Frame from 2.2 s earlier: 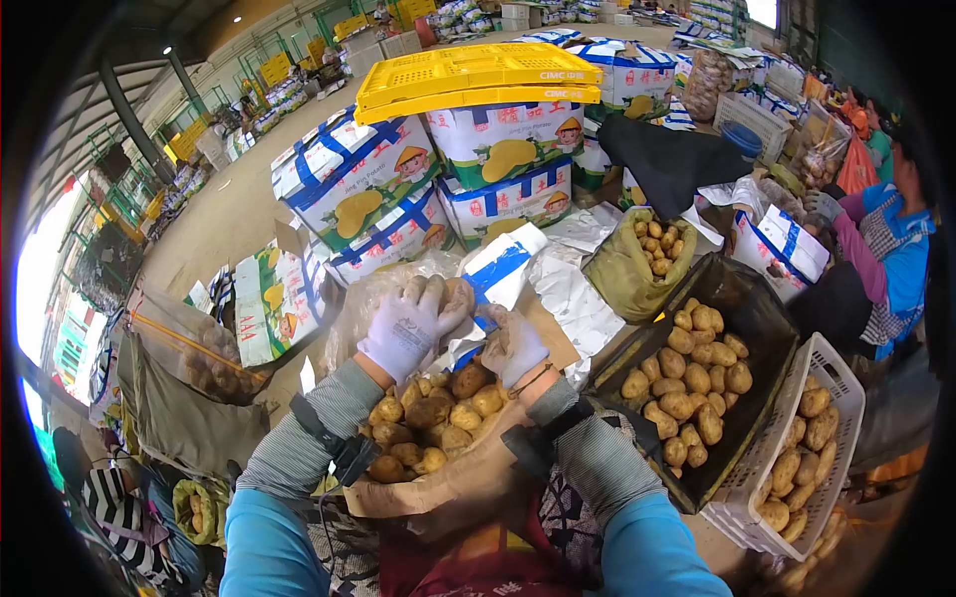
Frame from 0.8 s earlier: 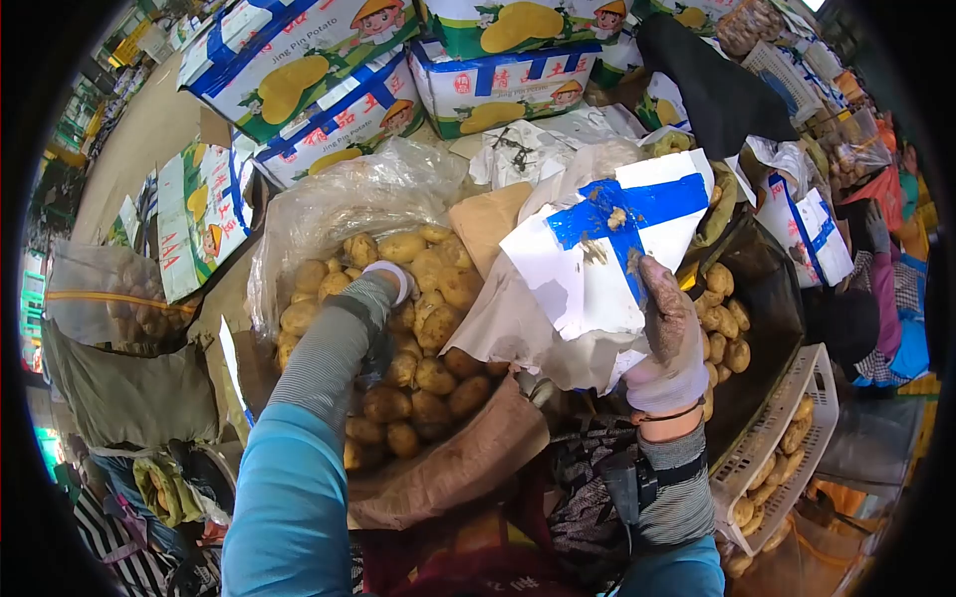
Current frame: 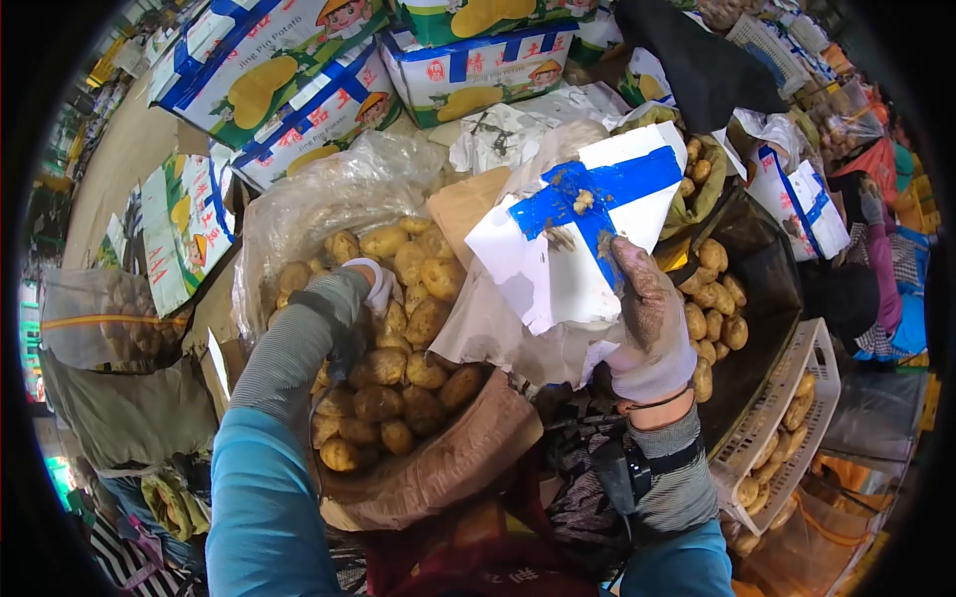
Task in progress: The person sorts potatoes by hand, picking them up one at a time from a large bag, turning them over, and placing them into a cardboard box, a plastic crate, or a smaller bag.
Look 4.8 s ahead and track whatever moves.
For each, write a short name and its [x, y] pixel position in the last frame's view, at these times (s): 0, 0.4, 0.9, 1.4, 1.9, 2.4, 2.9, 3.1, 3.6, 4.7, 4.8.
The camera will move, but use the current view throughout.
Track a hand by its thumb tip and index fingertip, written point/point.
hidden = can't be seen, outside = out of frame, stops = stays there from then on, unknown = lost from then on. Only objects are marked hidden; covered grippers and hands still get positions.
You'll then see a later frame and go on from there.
white cardboard scrap with blue tape: [575, 231] [551, 245] [455, 315] [469, 325] [471, 296] [462, 306] [576, 275] [600, 251] [580, 220] [577, 236] [574, 228]
round muddy potato: hidden [349, 280] [417, 304] [387, 282] [279, 267] [329, 307] hidden hidden hidden hidden hidden
left hand: [370, 317]/[386, 300] [345, 298]/[357, 260] [414, 361]/[400, 252] [366, 332]/[362, 252] [281, 298]/[274, 249] [344, 341]/[312, 287] [321, 430]/[311, 405] [387, 371]/[389, 336] unknown
right hand: [626, 252]/[597, 233] [591, 261]/[565, 241] [482, 328]/[456, 322] [509, 332]/[474, 326] [542, 324]/[515, 280] [518, 319]/[461, 288] [633, 298]/[596, 258] [656, 277]/[613, 233] [616, 264]/[589, 225] [630, 256]/[589, 226] [592, 267]/[574, 232]

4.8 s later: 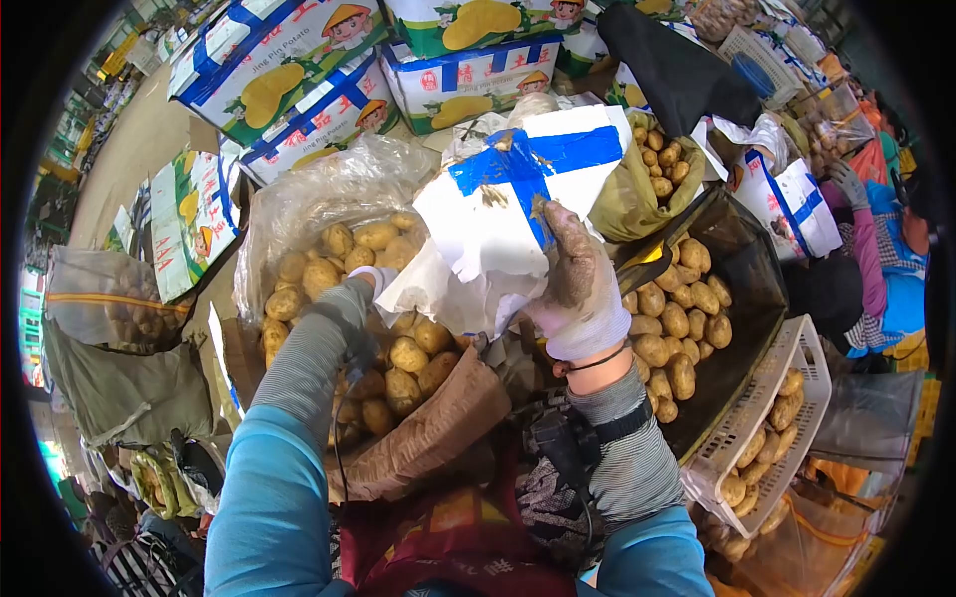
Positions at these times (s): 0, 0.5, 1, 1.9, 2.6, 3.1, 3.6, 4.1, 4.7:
white cardboard scrap with blue tape: [512, 194] [506, 194] [432, 230] [413, 243] [501, 192] [540, 188] [546, 187] [540, 193] [555, 184]
long yellow potato: hidden [349, 278] [297, 199] [308, 197] hidden hidden hidden hidden hidden
right hand: [526, 223]/[516, 200] [531, 215]/[509, 194] [466, 238]/[451, 232] [448, 256]/[418, 232] [546, 210]/[516, 191] [594, 213]/[562, 187] [597, 203]/[561, 185] [590, 212]/[565, 192] [608, 205]/[573, 183]

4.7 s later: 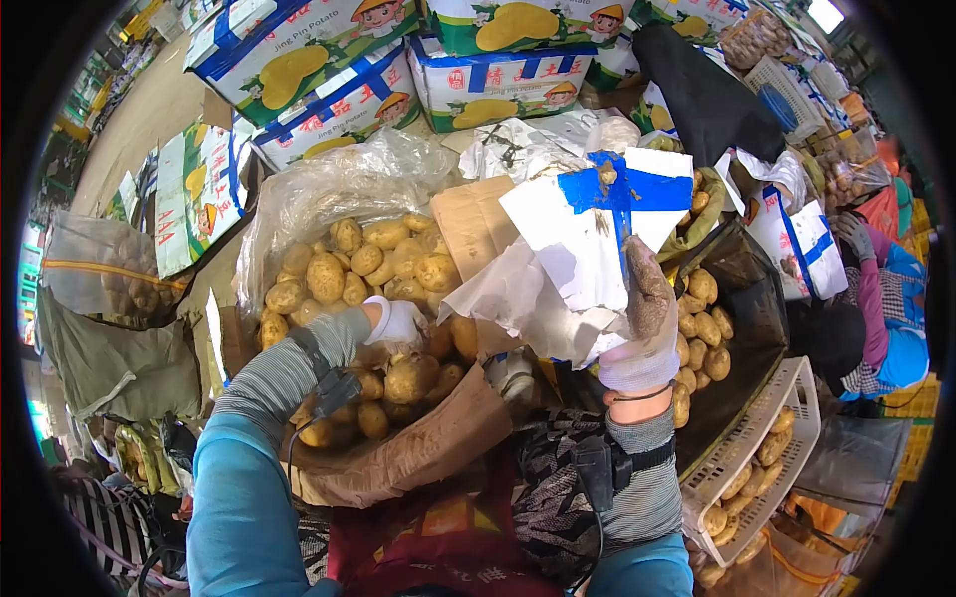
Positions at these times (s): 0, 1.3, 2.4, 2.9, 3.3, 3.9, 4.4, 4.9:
white cardboard scrap with blue tape: [595, 221] [580, 224] [457, 308] [465, 291] [559, 268] [601, 233] [614, 231] [591, 229]
small oval potato: hidden [419, 276] [475, 154] [399, 102] hidden hidden hidden hidden
left hand: [415, 343]/[424, 334] [423, 293]/[419, 257] [419, 210]/[528, 133] [350, 174]/[425, 35] [286, 332]/[260, 280] [329, 322]/[324, 306] [407, 316]/[395, 302] [416, 310]/[394, 291]
right hand: [645, 250]/[613, 222] [620, 256]/[594, 229] [491, 300]/[478, 274] [513, 317]/[501, 256] [589, 311]/[593, 258] [638, 262]/[613, 238] [643, 258]/[626, 247] [619, 262]/[617, 236]

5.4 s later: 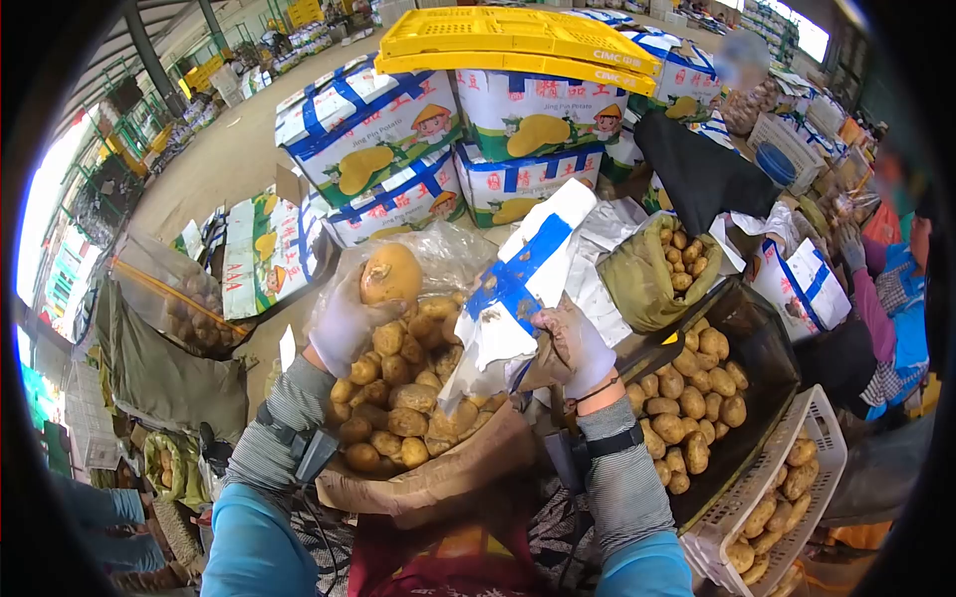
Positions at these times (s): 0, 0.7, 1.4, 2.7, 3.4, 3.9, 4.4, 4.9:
white cardboard scrap with blue tape: [515, 287] [450, 332] [484, 319] [439, 318] [432, 371] [530, 330] hidden hidden
smooth oval potato: [390, 278] [460, 247] [380, 251] hidden hidden hidden hidden hidden
left hand: [406, 301]/[394, 260] [427, 252]/[462, 207] [384, 288]/[366, 230] [417, 328]/[434, 320] [412, 369]/[422, 349] [336, 340]/[362, 317] [403, 423]/[411, 411] [388, 429]/[395, 417]
right hand: [536, 319]/[524, 281] [467, 336]/[454, 317] [507, 337]/[495, 302] [471, 360]/[457, 338] [424, 406]/[460, 326] [579, 339]/[602, 306] unknown

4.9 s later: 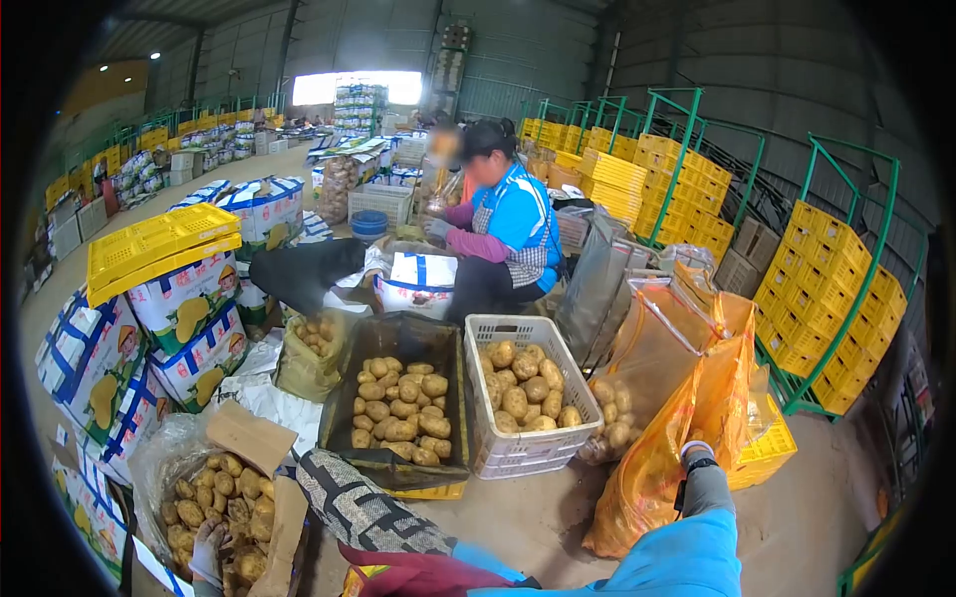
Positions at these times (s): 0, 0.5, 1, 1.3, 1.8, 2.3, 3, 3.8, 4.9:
large round potato: hidden hidden hidden [168, 538] [171, 521] [184, 492] [167, 481] [184, 441] hidden
left hand: [219, 529]/[218, 522] [197, 527]/[191, 529] [138, 565]/[139, 560] outside [159, 538]/[151, 542] [182, 498]/[177, 492] [165, 493]/[157, 473] [160, 483]/[163, 464] [108, 538]/[109, 521]
right hand: [681, 443]/[688, 440] [628, 315]/[639, 316] [209, 448]/[197, 426] [181, 531]/[170, 515] [184, 519]/[173, 510] [200, 504]/[176, 482] [176, 462]/[172, 452] [185, 464]/[175, 434] [187, 523]/[176, 503]

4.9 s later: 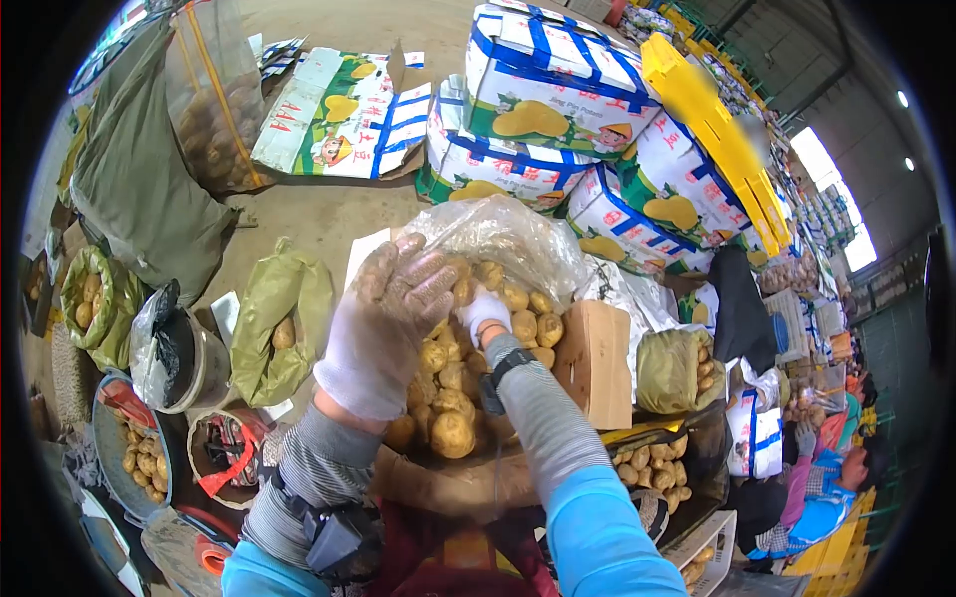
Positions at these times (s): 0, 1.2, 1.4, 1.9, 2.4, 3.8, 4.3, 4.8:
large oblong muddy potato: hidden [578, 393] [574, 393] [561, 380] [572, 375] [570, 383] stops
left hand: [379, 256]/[417, 242] [587, 396]/[583, 368] [577, 390]/[571, 363] [553, 377]/[544, 348] [557, 369]/[563, 351] [578, 400]/[566, 355] [565, 382]/[556, 339] [566, 388]/[565, 338]
right hand: [460, 310]/[475, 283] [608, 381]/[576, 367] [606, 380]/[566, 381] [561, 407]/[585, 348] [623, 371]/[612, 339] [564, 407]/[592, 356] [553, 414]/[600, 344] [546, 407]/[601, 339]

